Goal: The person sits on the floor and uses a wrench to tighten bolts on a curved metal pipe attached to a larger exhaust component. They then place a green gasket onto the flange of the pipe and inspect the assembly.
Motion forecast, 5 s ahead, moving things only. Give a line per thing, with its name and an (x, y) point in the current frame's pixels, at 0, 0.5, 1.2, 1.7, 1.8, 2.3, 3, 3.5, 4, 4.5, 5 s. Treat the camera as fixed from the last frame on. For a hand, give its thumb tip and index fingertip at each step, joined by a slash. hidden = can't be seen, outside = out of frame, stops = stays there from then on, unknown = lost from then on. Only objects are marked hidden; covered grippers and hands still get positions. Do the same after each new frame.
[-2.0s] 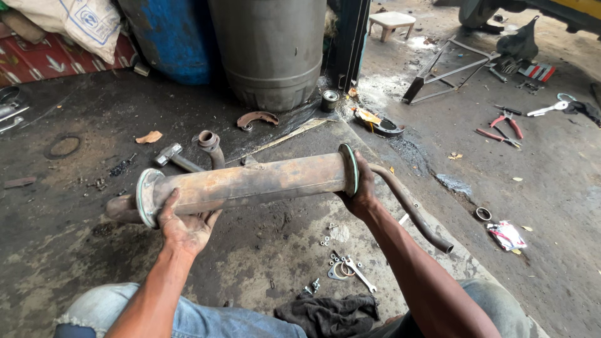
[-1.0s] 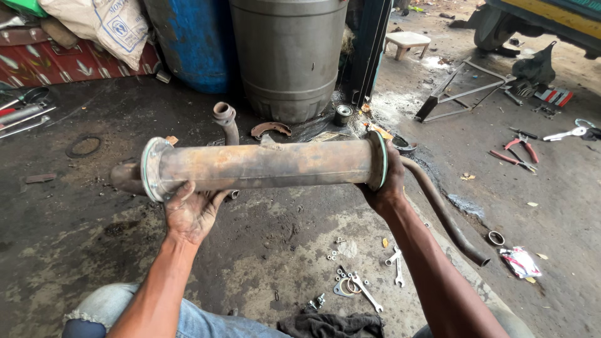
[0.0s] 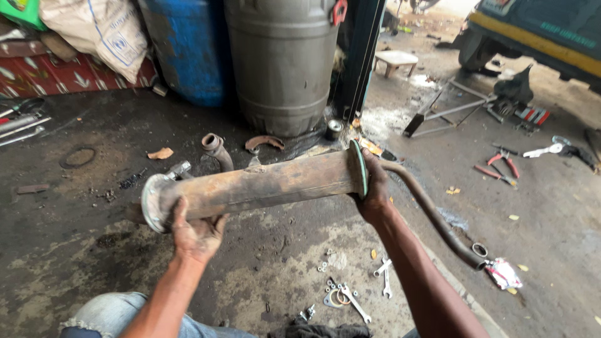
rusty cylindrical exhaust muffler: (258, 186) (314, 155) (255, 156) (244, 167) (242, 167) (238, 165) (231, 154) (231, 158) (236, 170) (254, 204) (267, 222)
curved metal pipe with flange cap: (422, 199) (488, 35) outside outside (281, 2) (272, 0) outside outside outside (258, 72) (279, 40)
left hand: (182, 198)/(207, 196) (263, 211)/(287, 192) (266, 103)/(215, 45) (282, 87)/(233, 34) (278, 92)/(230, 33) (267, 82)/(224, 33) (253, 72)/(221, 25) (253, 74)/(216, 22) (256, 89)/(220, 26) (280, 125)/(264, 55) (295, 137)/(237, 41)
right hand: (366, 152)/(349, 151) (376, 47)/(365, 64) (238, 33)/(260, 51) (227, 22)/(255, 64) (236, 23)/(254, 54) (241, 36)/(247, 42) (294, 81)/(285, 109) (314, 239)/(313, 220) (335, 287)/(326, 263) (339, 303)/(326, 278) (346, 303)/(339, 292)

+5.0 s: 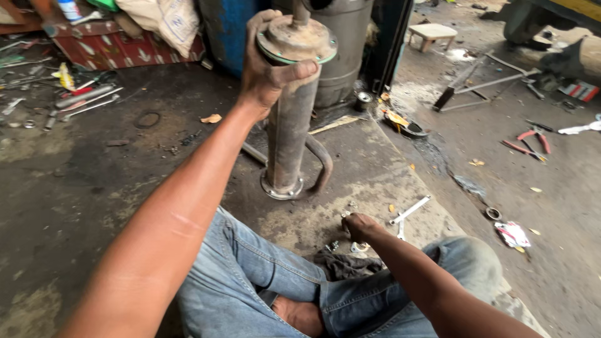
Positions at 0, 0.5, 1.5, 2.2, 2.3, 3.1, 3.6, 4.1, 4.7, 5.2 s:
rusty cylindrical exhaust muffler: (289, 130) (284, 129) (279, 126) (268, 116) (268, 118) (270, 108) (266, 98) stops
curved metal pipe with flange cap: (301, 9) (298, 4) outside outside outside outside outside outside outside outside
small steel bolt: hidden hidden (334, 232) (325, 164) (322, 151) (310, 37) (298, 36) hidden hidden hidden
left hand: (309, 69)/(276, 11) (306, 68)/(268, 12) (301, 64)/(263, 12) (286, 47)/(249, 2) (283, 48)/(244, 6) (289, 51)/(262, 7) (285, 48)/(279, 11) (287, 48)/(282, 19) (289, 46)/(285, 17) (291, 48)/(290, 8)
right hand: (349, 238)/(345, 230) (347, 236)/(346, 228) (332, 240)/(331, 237) (328, 175)/(318, 169) (326, 156)/(316, 152) (313, 42)/(313, 30) (303, 42)/(300, 32) (313, 28)/(310, 17) outside/(280, 4) (284, 3)/(282, 5)

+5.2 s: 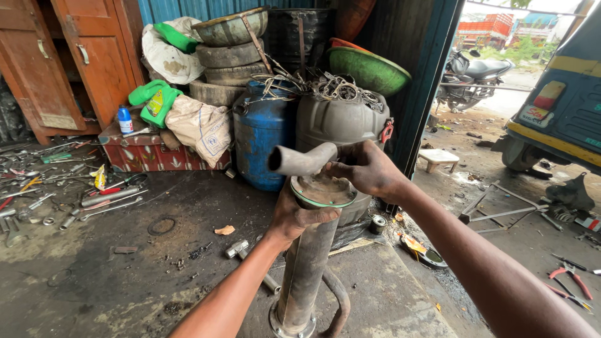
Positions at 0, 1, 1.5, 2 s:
curved metal pipe with flange cap: (321, 155) (308, 152) (306, 147) (307, 147)
right hand: (327, 166)/(324, 164) (328, 164)/(328, 163) (329, 165)/(325, 166) (353, 166)/(342, 162)

